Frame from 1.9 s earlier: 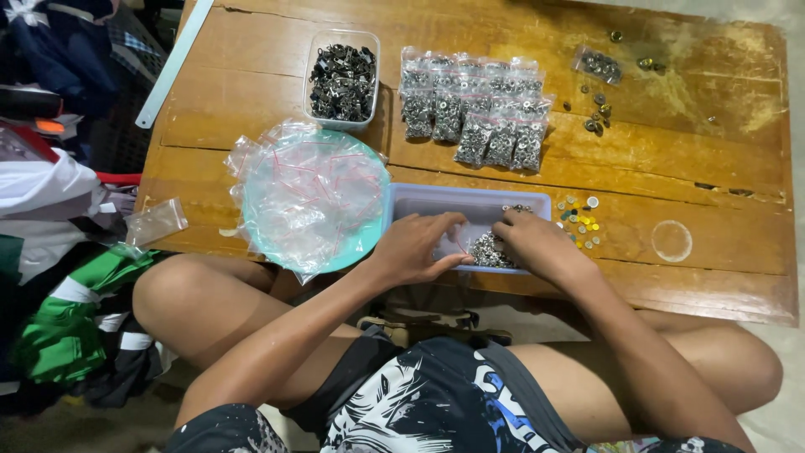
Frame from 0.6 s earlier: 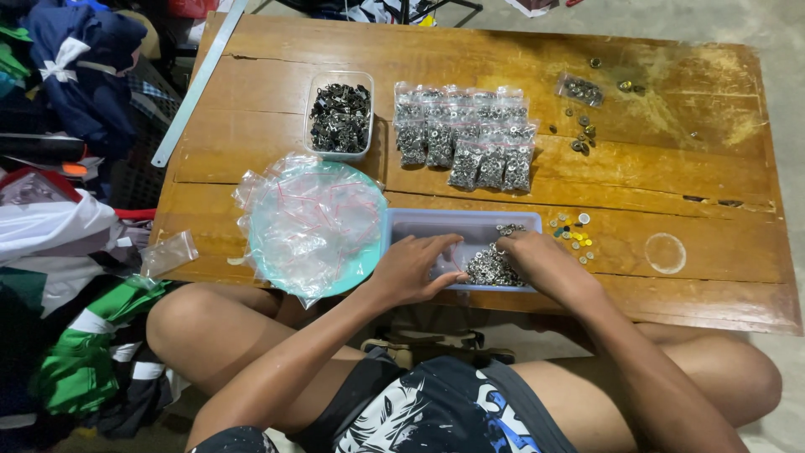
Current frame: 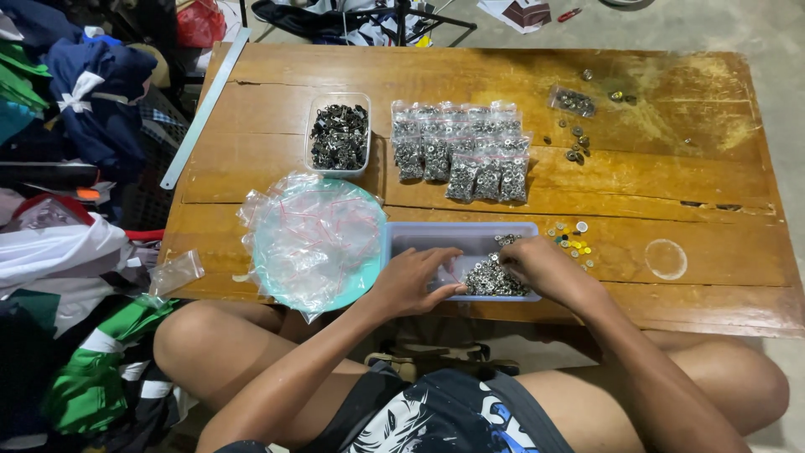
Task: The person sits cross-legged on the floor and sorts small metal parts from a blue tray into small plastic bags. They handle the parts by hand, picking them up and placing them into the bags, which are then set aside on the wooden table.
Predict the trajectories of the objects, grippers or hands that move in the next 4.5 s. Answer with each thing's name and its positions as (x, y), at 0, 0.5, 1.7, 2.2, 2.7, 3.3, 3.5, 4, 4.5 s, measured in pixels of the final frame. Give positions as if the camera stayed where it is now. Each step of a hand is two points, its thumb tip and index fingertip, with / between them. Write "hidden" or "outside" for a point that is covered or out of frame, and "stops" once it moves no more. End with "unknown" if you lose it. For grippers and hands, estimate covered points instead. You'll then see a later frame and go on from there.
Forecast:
left hand: (462, 290)/(463, 252) (463, 289)/(466, 257) (458, 281)/(464, 260) (457, 277)/(460, 257) (453, 286)/(454, 244) (455, 279)/(450, 248) (458, 269)/(447, 248) (457, 274)/(446, 251) (458, 277)/(449, 252)
right hand: (509, 268)/(498, 264) (481, 269)/(467, 260) (474, 267)/(464, 256) (468, 277)/(462, 266) (468, 282)/(456, 266) (465, 287)/(451, 263) (480, 261)/(470, 242) (490, 268)/(492, 254) (505, 265)/(492, 259)

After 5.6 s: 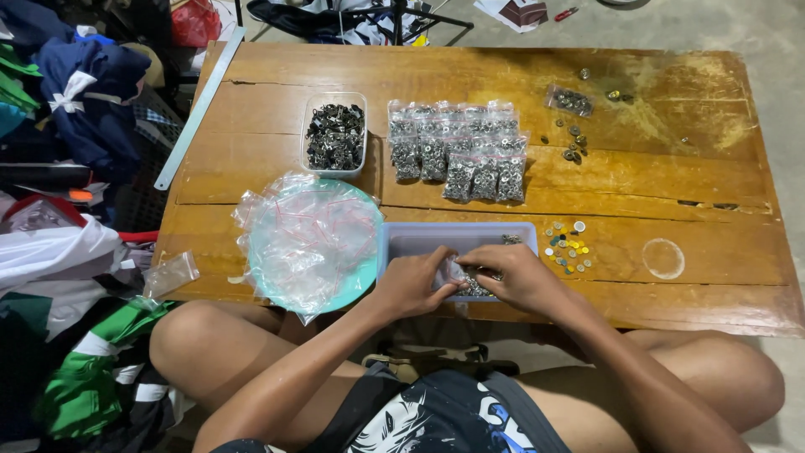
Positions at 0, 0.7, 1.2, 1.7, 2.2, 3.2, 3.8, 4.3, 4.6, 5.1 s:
left hand: (455, 289)/(455, 256) (455, 289)/(455, 258) (457, 282)/(452, 258) (458, 284)/(453, 259) (468, 282)/(464, 252) stops
right hand: (477, 275)/(461, 263) (472, 271)/(457, 259) (501, 282)/(486, 269) (509, 265)/(504, 270) (491, 260)/(477, 256) (492, 267)/(485, 256) (500, 270)/(490, 262) (511, 269)/(497, 269) (499, 258)/(488, 253) (485, 257)/(473, 246)

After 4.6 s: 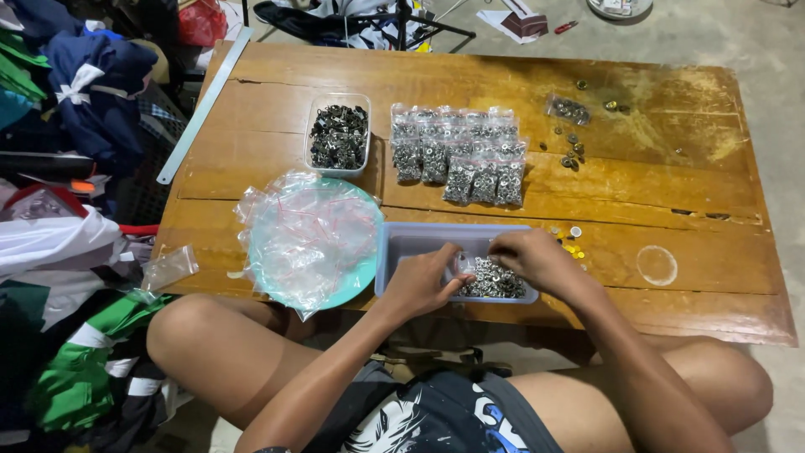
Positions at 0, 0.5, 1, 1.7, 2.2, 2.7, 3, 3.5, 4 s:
small clear plastic bag: (459, 264) (462, 263) (459, 265) (463, 267) (460, 267) (462, 266) (460, 264) (461, 268) (445, 253)
left hand: (467, 283)/(462, 254) (465, 280)/(461, 253) (468, 279)/(459, 255) (466, 283)/(461, 257) (466, 280)/(462, 258) (465, 279)/(460, 256) (464, 277)/(459, 257) (465, 284)/(460, 257) (462, 264)/(453, 243)
right hand: (498, 259)/(487, 254) (484, 257)/(473, 246) (484, 277)/(477, 263) (483, 262)/(467, 254) (487, 257)/(471, 246) (488, 276)/(483, 272) (495, 274)/(487, 264) (480, 262)/(470, 255) (476, 288)/(464, 270)

